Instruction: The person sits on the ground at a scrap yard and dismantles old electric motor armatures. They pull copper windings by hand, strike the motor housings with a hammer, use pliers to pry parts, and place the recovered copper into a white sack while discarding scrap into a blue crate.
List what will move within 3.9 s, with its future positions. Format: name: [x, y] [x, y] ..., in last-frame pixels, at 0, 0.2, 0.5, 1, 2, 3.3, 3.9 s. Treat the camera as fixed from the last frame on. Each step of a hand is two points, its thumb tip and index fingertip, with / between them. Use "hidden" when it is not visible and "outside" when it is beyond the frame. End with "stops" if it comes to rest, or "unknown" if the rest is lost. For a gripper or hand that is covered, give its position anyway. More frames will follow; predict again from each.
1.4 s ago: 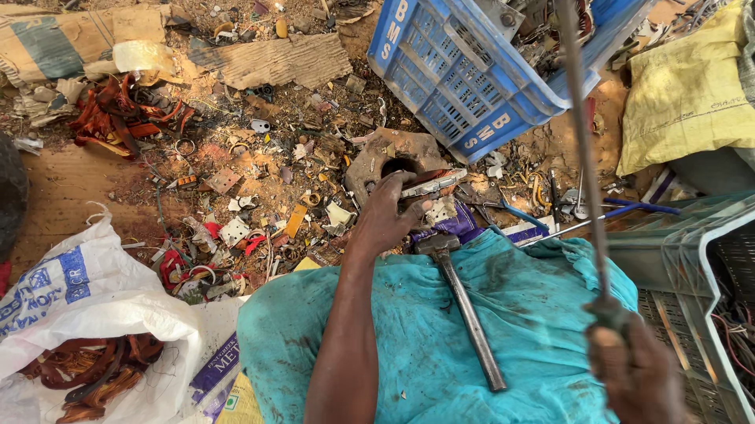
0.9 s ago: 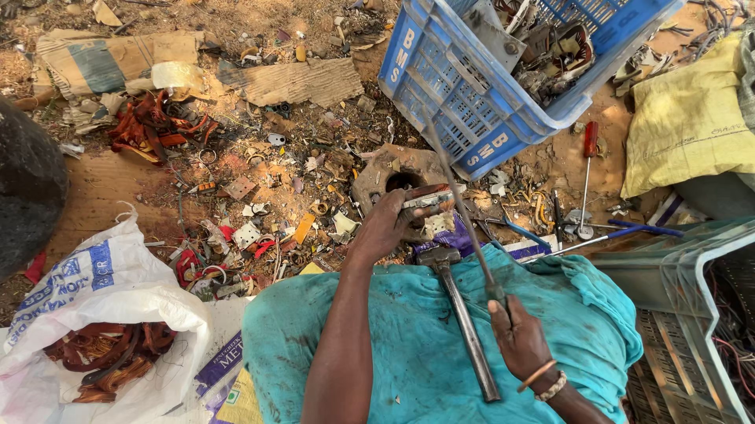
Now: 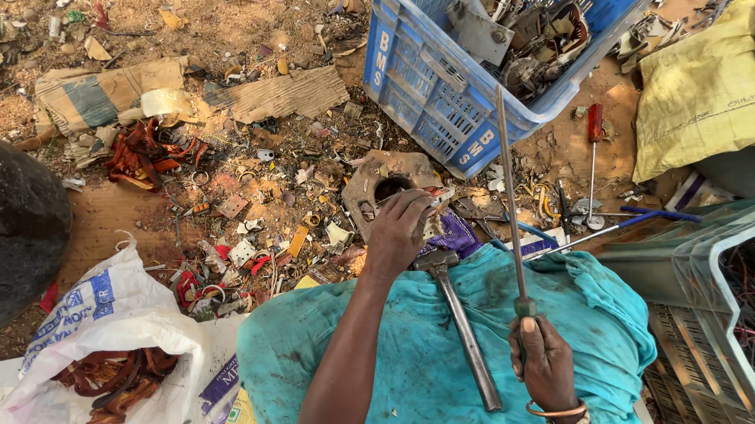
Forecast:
long green-handled screwdriver: [514, 224] [494, 179] [442, 123] [452, 108] [476, 271] [576, 249] [526, 213]
metal motor housing with copper windings: [425, 204] [427, 202] [429, 200] [406, 209] [417, 206] [368, 200] [342, 202]
left hand: [426, 213]/[427, 199] [427, 213]/[426, 204] [422, 222]/[424, 207] [303, 205]/[311, 198] [396, 225]/[398, 202] [325, 198]/[335, 196] [324, 223]/[315, 215]
right hand: [527, 319]/[512, 328] [482, 282]/[494, 283] [431, 197]/[445, 182] [437, 195]/[451, 186] [520, 352]/[518, 341] [601, 315]/[622, 294] [437, 303]/[454, 286]

